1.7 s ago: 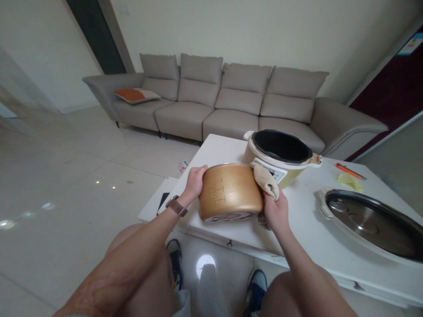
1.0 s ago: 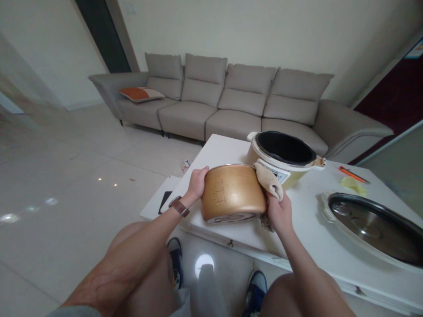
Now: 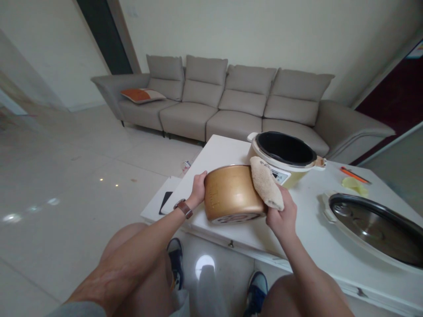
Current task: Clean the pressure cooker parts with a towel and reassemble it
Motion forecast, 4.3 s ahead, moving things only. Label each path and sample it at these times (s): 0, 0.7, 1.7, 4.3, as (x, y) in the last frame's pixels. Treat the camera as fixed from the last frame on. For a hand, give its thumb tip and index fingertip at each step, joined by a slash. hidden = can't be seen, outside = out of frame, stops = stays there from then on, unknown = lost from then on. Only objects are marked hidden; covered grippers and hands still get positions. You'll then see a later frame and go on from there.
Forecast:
beige patterned towel: (266, 183) (273, 184) (266, 183) (275, 186)
right hand: (270, 200)/(266, 184) (272, 189)/(270, 180) (269, 199)/(266, 183) (275, 200)/(273, 185)

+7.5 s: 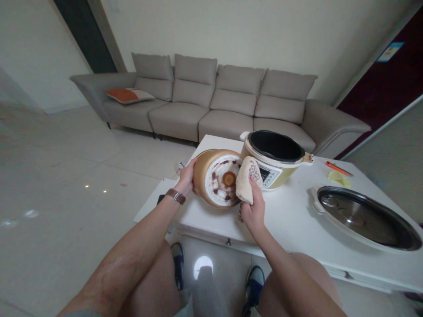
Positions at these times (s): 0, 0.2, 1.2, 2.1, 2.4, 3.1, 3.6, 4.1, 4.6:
gold inner pot: hidden (218, 177) (220, 181) (221, 189) stops
beige patterned towel: (248, 180) (233, 192) (272, 188) (276, 221) (276, 226) stops
right hand: (246, 199)/(247, 178) (230, 213)/(221, 196) (281, 189)/(278, 182) (276, 234)/(262, 217) (274, 230)/(273, 212) unknown

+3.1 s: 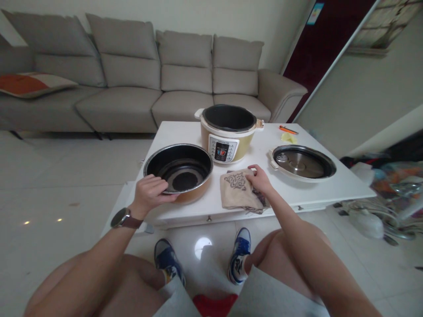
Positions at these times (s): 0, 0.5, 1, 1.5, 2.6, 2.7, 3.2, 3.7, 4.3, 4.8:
beige patterned towel: (242, 191) (243, 192) (244, 192) (243, 192) (245, 191) (245, 190) (244, 190) (246, 191) (245, 190) (226, 188)
left hand: (178, 190)/(160, 196) (177, 188)/(160, 196) (177, 188)/(160, 196) (179, 188)/(161, 196) (179, 188)/(162, 195) (179, 187)/(163, 194) (180, 185)/(167, 189) (177, 188)/(173, 181) (175, 185)/(173, 185) (204, 203)/(205, 188)

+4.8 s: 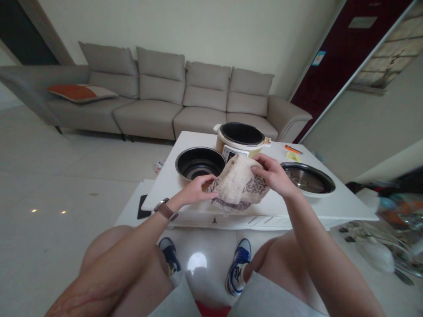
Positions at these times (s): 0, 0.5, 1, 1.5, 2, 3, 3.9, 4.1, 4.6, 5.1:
gold inner pot: (200, 168) (200, 168) (200, 168) (201, 171) (210, 177) (227, 175) stops
beige patterned towel: (238, 185) (216, 189) (186, 211) (148, 196) (143, 169) (206, 156) (208, 158) (197, 164) (210, 158) (196, 169)
left hand: (219, 195)/(220, 185) (199, 192)/(214, 200) (174, 202)/(186, 196) (131, 193)/(145, 181) (131, 167)/(139, 157) (203, 164)/(207, 162) (203, 168)/(206, 161) (195, 165)/(200, 170) (204, 171)/(206, 158) (192, 167)/(197, 172)
right hand: (251, 169)/(252, 167) (227, 183)/(223, 182) (198, 231)/(193, 226) (209, 186)/(209, 184) (221, 163)/(223, 169) (243, 157)/(244, 163) (246, 157)/(243, 163) (247, 157)/(245, 163) (247, 159)/(246, 164) (249, 160)/(247, 166)

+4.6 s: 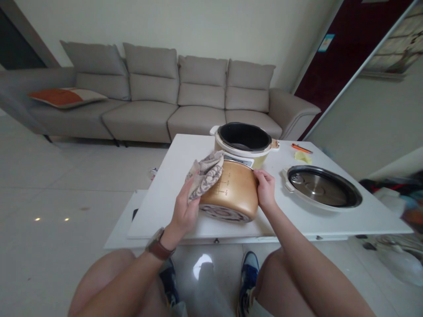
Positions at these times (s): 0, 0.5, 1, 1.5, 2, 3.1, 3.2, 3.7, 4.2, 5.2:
beige patterned towel: (206, 175) (190, 186) (194, 179) (195, 177) (195, 177) (194, 178) (192, 179) (188, 186) (187, 182) (197, 178)
left hand: (199, 194)/(201, 175) (186, 185)/(192, 189) (191, 188)/(197, 182) (192, 188)/(196, 178) (192, 187)/(196, 178) (191, 187)/(196, 181) (189, 186)/(195, 183) (183, 187)/(189, 187) (185, 186)/(192, 183) (191, 190)/(195, 180)

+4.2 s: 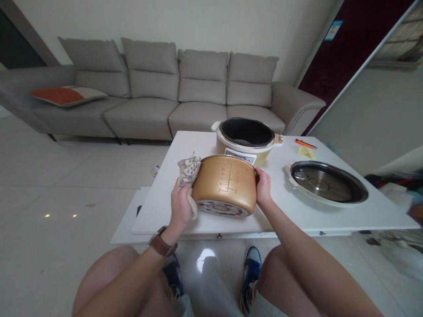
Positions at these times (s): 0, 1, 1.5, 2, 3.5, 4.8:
beige patterned towel: (189, 178) (198, 174) (194, 177) (191, 182) (194, 181) (203, 172)
left hand: (187, 182)/(193, 179) (193, 186)/(196, 176) (189, 182)/(193, 176) (186, 182)/(192, 181) (190, 182)/(196, 178) (203, 190)/(203, 169)
right hand: (257, 168)/(256, 178) (257, 168)/(257, 177) (256, 168)/(257, 178) (257, 168)/(258, 178) (262, 168)/(258, 168) (226, 251)/(222, 250)

